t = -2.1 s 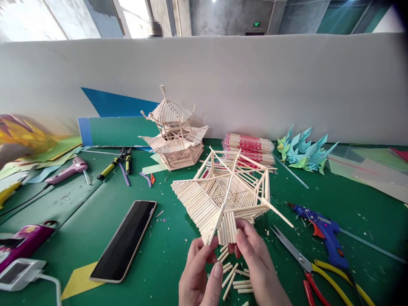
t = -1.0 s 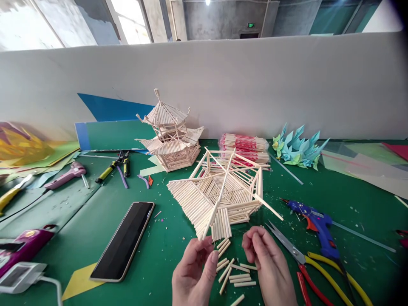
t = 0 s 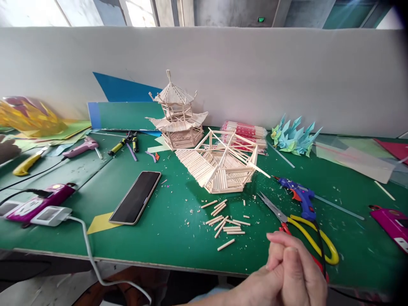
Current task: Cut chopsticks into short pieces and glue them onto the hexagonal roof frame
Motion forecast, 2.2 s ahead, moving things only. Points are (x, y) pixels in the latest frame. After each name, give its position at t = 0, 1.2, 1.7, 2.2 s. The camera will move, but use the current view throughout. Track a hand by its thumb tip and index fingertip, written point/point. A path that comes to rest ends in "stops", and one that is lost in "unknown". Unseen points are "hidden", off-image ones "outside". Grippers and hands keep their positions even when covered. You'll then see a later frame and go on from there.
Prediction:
short chopstick piece: (246, 217) hidden (236, 218) hidden
right hand: (283, 252)/(266, 236) (241, 209)/(239, 212) (240, 212)/(236, 218) (264, 201)/(262, 197)

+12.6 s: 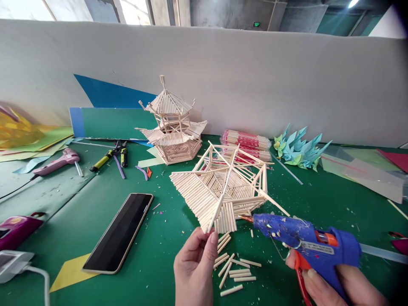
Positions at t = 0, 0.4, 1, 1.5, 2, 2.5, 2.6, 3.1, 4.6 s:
blue hot glue gun: hidden hidden (348, 234) (312, 216) (309, 217) stops
left hand: (221, 233)/(218, 235) (218, 230)/(216, 234) (219, 229)/(217, 234) (219, 231)/(216, 236) (207, 241)/(211, 240) (172, 247)/(172, 273) (184, 253)/(177, 279) (213, 262)/(216, 270) (236, 254)/(240, 264)

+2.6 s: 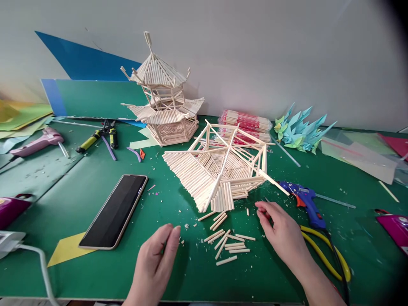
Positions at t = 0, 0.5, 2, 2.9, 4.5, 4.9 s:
red-printed chopstick packet: hidden hidden hidden hidden (248, 143) (254, 151)
left hand: (178, 231)/(172, 254) (208, 239)/(211, 246) (231, 230)/(234, 239) (230, 232)/(229, 241) (218, 224)/(221, 216) (224, 226)/(227, 216)
right hand: (260, 213)/(254, 207) (250, 214)/(246, 212) (285, 175)/(282, 174) unknown

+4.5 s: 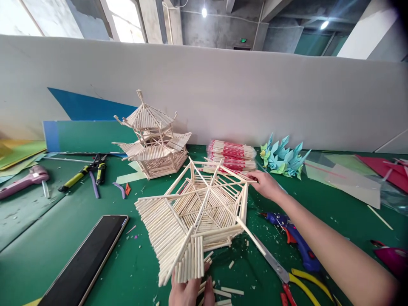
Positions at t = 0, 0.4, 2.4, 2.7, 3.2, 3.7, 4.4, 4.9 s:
red-printed chopstick packet: (235, 173) (241, 182) hidden outside outside outside outside outside
bare wooden chopstick: hidden hidden hidden hidden outside (298, 285) outside outside
right hand: (245, 181)/(244, 177) (252, 191)/(251, 187) unknown

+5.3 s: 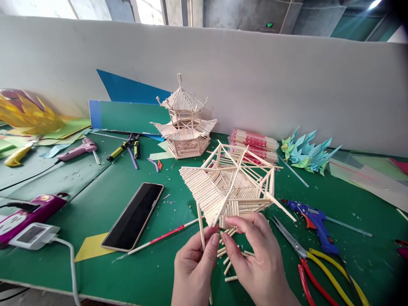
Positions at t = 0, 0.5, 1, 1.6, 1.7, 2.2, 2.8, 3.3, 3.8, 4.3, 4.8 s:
bare wooden chopstick: (204, 248) (202, 244) (203, 240) (202, 241) (202, 240) (201, 234) stops
left hand: (221, 237)/(219, 229) (218, 233)/(217, 227) (220, 232)/(218, 227) (220, 231)/(217, 225) (220, 232)/(216, 225) (211, 225)/(214, 239) (208, 220)/(209, 248) (208, 220)/(213, 238) (212, 222)/(210, 246) (213, 222)/(210, 246) (211, 222)/(208, 250)
right hand: (228, 233)/(226, 222) (224, 229)/(224, 218) (225, 229)/(224, 219) (223, 227)/(223, 219) (223, 227)/(223, 218) (223, 225)/(223, 217) (222, 227)/(222, 218) stops

